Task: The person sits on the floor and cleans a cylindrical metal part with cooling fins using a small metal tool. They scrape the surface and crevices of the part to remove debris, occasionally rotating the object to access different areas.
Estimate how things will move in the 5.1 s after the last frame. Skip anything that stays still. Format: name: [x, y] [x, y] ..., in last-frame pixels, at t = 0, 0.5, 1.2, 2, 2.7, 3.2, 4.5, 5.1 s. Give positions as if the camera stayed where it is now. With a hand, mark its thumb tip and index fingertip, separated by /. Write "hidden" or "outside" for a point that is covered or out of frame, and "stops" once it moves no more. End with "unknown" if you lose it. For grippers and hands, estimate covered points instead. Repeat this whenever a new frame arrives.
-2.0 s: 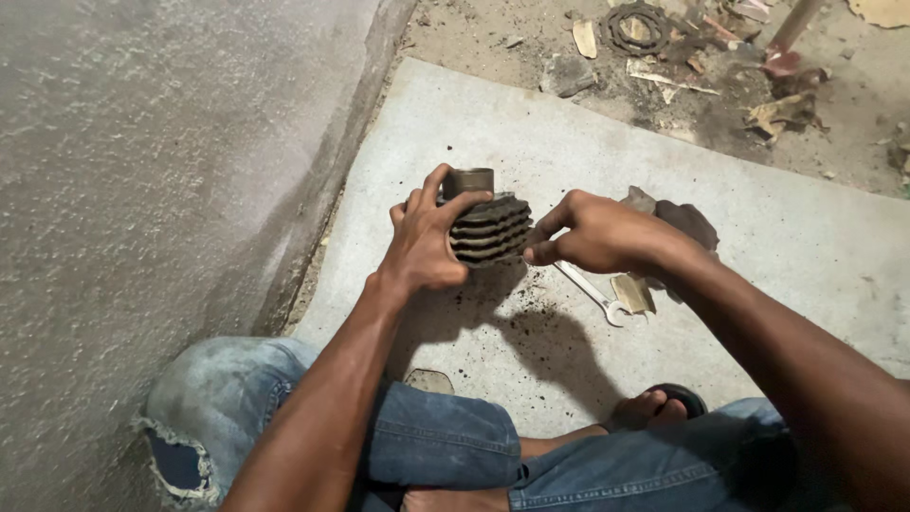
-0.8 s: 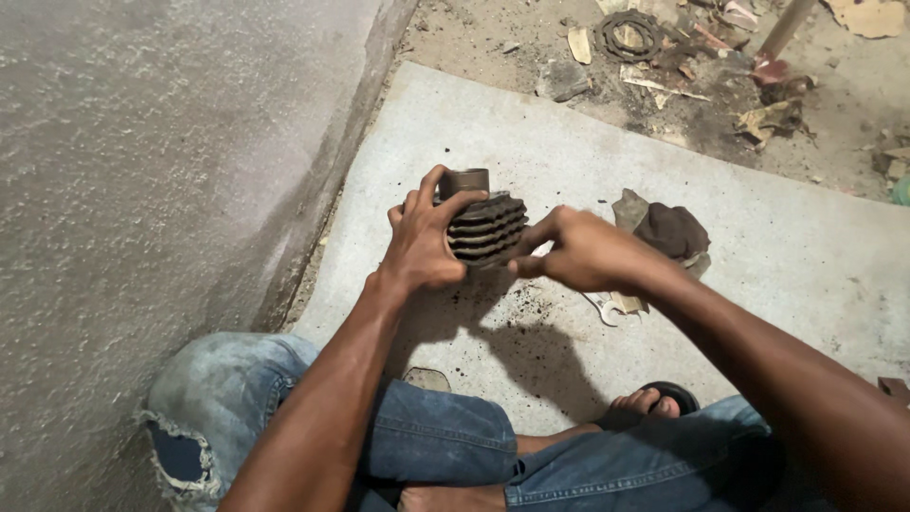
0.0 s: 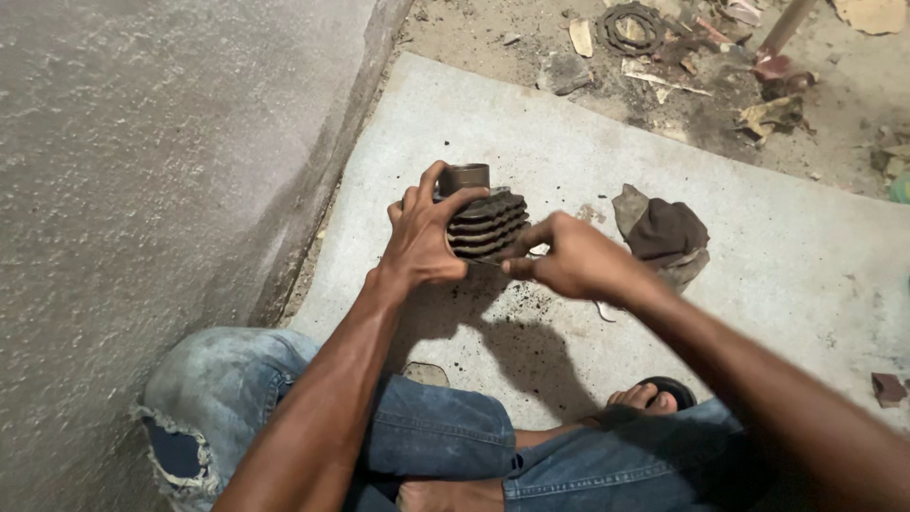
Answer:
dark finned engine cylinder: [472, 216] [471, 213] [469, 206] [465, 200] [475, 230] [488, 249] [479, 231] [484, 222]
small flat metal scraper blade: [491, 262] [495, 259] [492, 245] [488, 225] [517, 269] [527, 298] [535, 249] [537, 237]
left hand: [467, 272]/[482, 196] [467, 265]/[480, 192] [464, 253]/[475, 179] [470, 243]/[469, 172] [476, 291]/[501, 210] [495, 316]/[527, 233] [483, 289]/[502, 215] [488, 275]/[503, 208]
right hand: [506, 271]/[509, 271] [511, 277]/[510, 270] [503, 259]/[503, 252] [493, 239]/[493, 223] [524, 277]/[524, 285] [539, 312]/[534, 307] [546, 259]/[542, 256] [547, 246]/[545, 244]

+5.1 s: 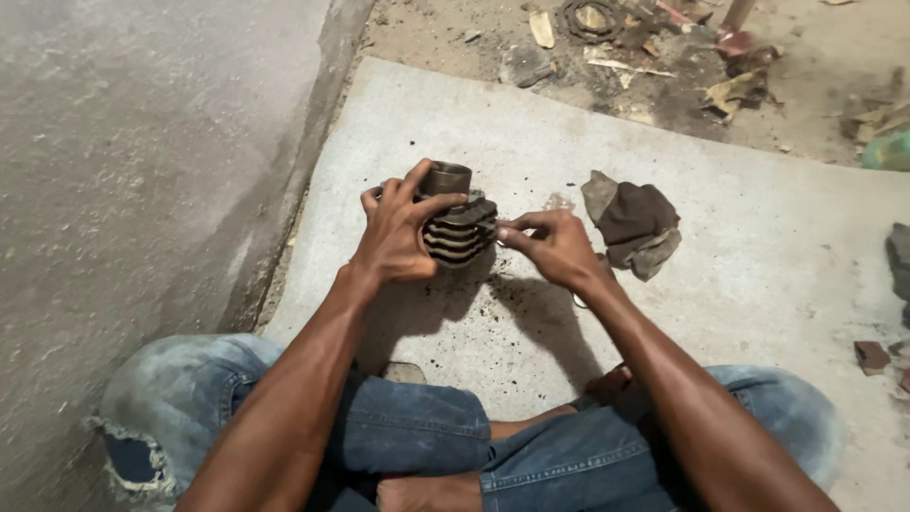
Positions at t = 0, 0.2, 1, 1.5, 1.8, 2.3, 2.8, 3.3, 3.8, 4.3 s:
dark finned engine cylinder: [442, 218] [440, 212] [428, 198] [420, 182] [413, 184] [413, 188] [408, 188] [406, 199] [409, 190] [406, 187]
small flat metal scraper blade: [492, 228] [483, 229] [480, 196] [459, 181] [451, 180] [450, 186] [451, 182] [445, 196] [440, 185] [443, 179]
left hand: [452, 270]/[460, 201] [449, 269]/[456, 197] [430, 248]/[436, 176] [419, 227]/[426, 168] [392, 225]/[419, 162] [400, 238]/[420, 172] [396, 229]/[417, 165] [421, 163]/[409, 166] [407, 144]/[369, 148] [406, 149]/[369, 144]
right hand: [501, 235]/[503, 234] [503, 244]/[500, 240] [489, 198]/[492, 198] [467, 195]/[473, 199] [462, 195]/[467, 193] [465, 200]/[462, 198] [458, 188]/[457, 188] [461, 219]/[461, 211] [444, 205]/[450, 192] [454, 193]/[456, 186]

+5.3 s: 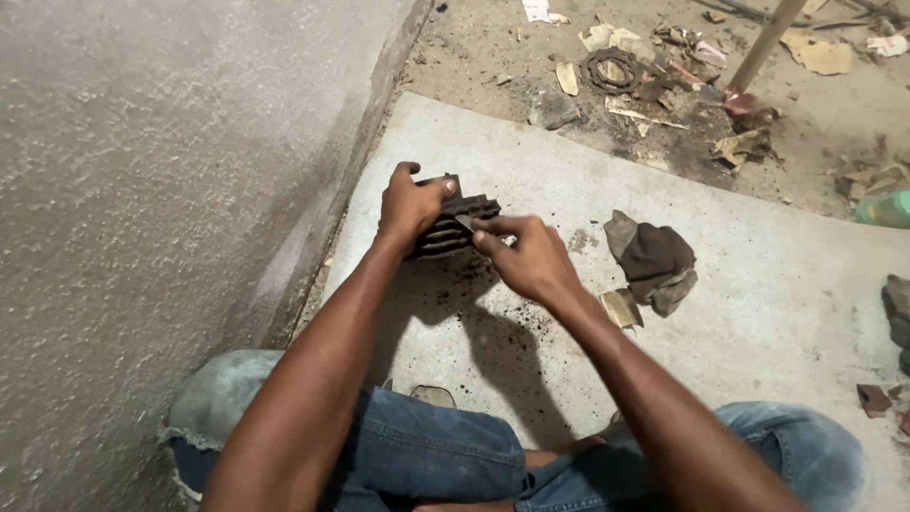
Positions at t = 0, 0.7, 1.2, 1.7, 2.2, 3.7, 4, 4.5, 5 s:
small flat metal scraper blade: [468, 223] [465, 226] [464, 220] [467, 221] [467, 225] [471, 212] [471, 213] [495, 212] [506, 223]
right hand: [477, 236]/[478, 229] [479, 242]/[483, 235] [469, 236]/[474, 224] [478, 236]/[479, 230] [475, 231]/[476, 223] [467, 223]/[462, 220] [483, 229]/[483, 220] [505, 226]/[503, 222] [513, 228]/[513, 226]

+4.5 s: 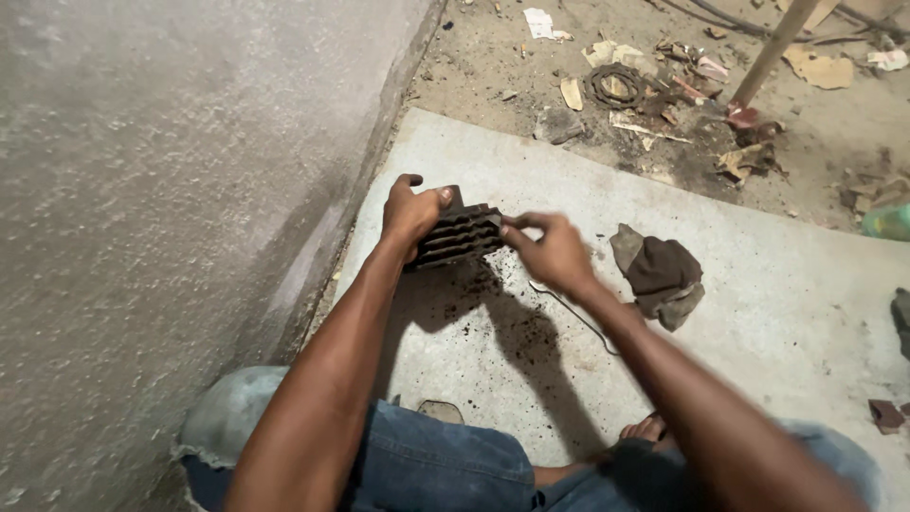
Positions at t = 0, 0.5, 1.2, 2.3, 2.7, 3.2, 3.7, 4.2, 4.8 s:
dark finned engine cylinder: [451, 230] [455, 234] [452, 239] [452, 239] [455, 251] [458, 255] [465, 246] [444, 242] [449, 257]
small flat metal scraper blade: [499, 220] [510, 232] [495, 239] [527, 239] [518, 254] [515, 263] [519, 249] [532, 234] [505, 270]
left hand: [447, 195]/[417, 181] [451, 200]/[425, 181] [455, 204]/[421, 175] [446, 207]/[418, 183] [457, 218]/[435, 182] [460, 225]/[447, 188] [462, 215]/[446, 185] [436, 209]/[423, 181] [450, 228]/[449, 181]
right hand: [509, 234]/[508, 230] [517, 237]/[517, 234] [493, 249]/[496, 239] [532, 260]/[529, 243] [533, 263]/[527, 255] [526, 272]/[519, 264] [522, 261]/[517, 249] [543, 254]/[535, 240] [520, 279]/[514, 273]

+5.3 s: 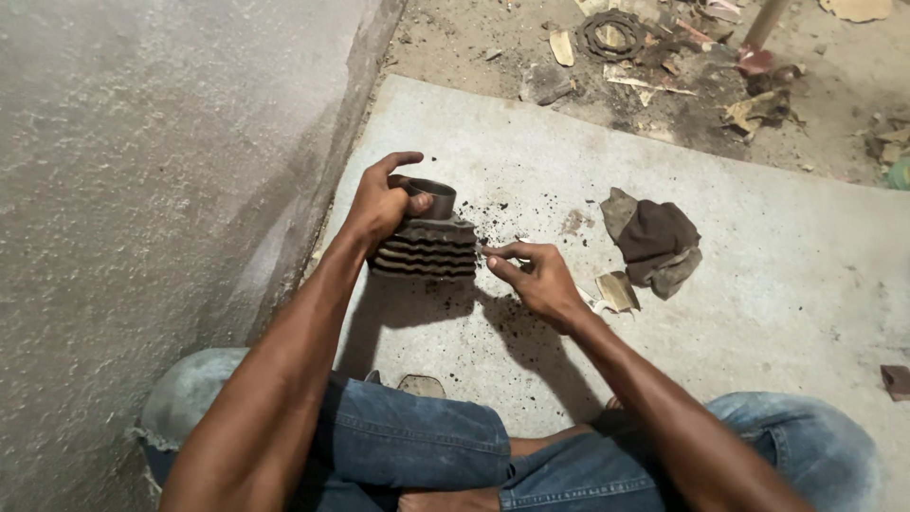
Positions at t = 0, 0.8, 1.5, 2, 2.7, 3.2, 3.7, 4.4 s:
dark finned engine cylinder: [424, 236] [432, 238] [437, 240] [437, 237] [434, 228] [435, 221] [436, 223] [443, 229]
small flat metal scraper blade: [485, 252] [481, 247] [482, 251] [481, 240] [477, 231] [482, 224] [484, 219] [491, 222]
left hand: [424, 201]/[421, 154] [432, 206]/[402, 164] [445, 210]/[415, 163] [437, 201]/[404, 161] [431, 188]/[394, 155] [429, 183]/[390, 157] [431, 190]/[411, 176] [446, 193]/[417, 162]
right hand: [493, 262]/[488, 256] [498, 265]/[493, 253] [490, 266]/[487, 256] [483, 249]/[480, 240] [490, 245]/[489, 239] [490, 244]/[490, 235] [494, 232]/[495, 227] [495, 229]/[496, 228]

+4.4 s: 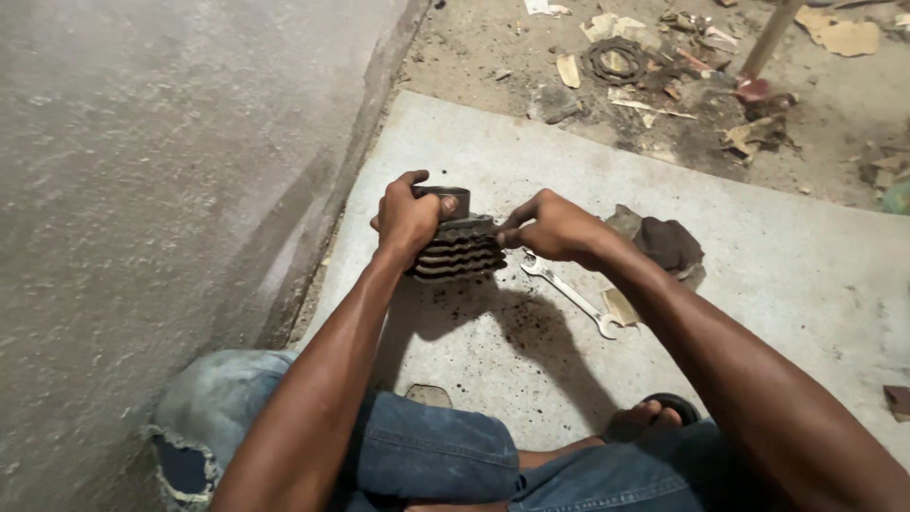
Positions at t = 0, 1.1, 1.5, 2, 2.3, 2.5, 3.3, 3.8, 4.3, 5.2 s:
small flat metal scraper blade: [498, 232] [486, 251] [484, 244] [485, 248] [485, 251] [487, 250] [491, 249] [489, 250] [487, 260] [484, 265]
left hand: [453, 204]/[425, 174] [447, 213]/[416, 178] [444, 210]/[411, 182] [449, 211]/[416, 177] [445, 215]/[414, 177] [446, 215]/[414, 175] [450, 214]/[420, 174] [445, 209]/[412, 172] [453, 222]/[423, 176] [458, 225]/[422, 172]
right hand: [501, 239]/[501, 238] [502, 256]/[501, 251] [490, 259]/[488, 256] [491, 254]/[491, 255] [491, 259]/[489, 254] [490, 259]/[490, 257] [501, 258]/[499, 252] [499, 255]/[497, 253] [495, 264]/[494, 260] [499, 273]/[493, 268]

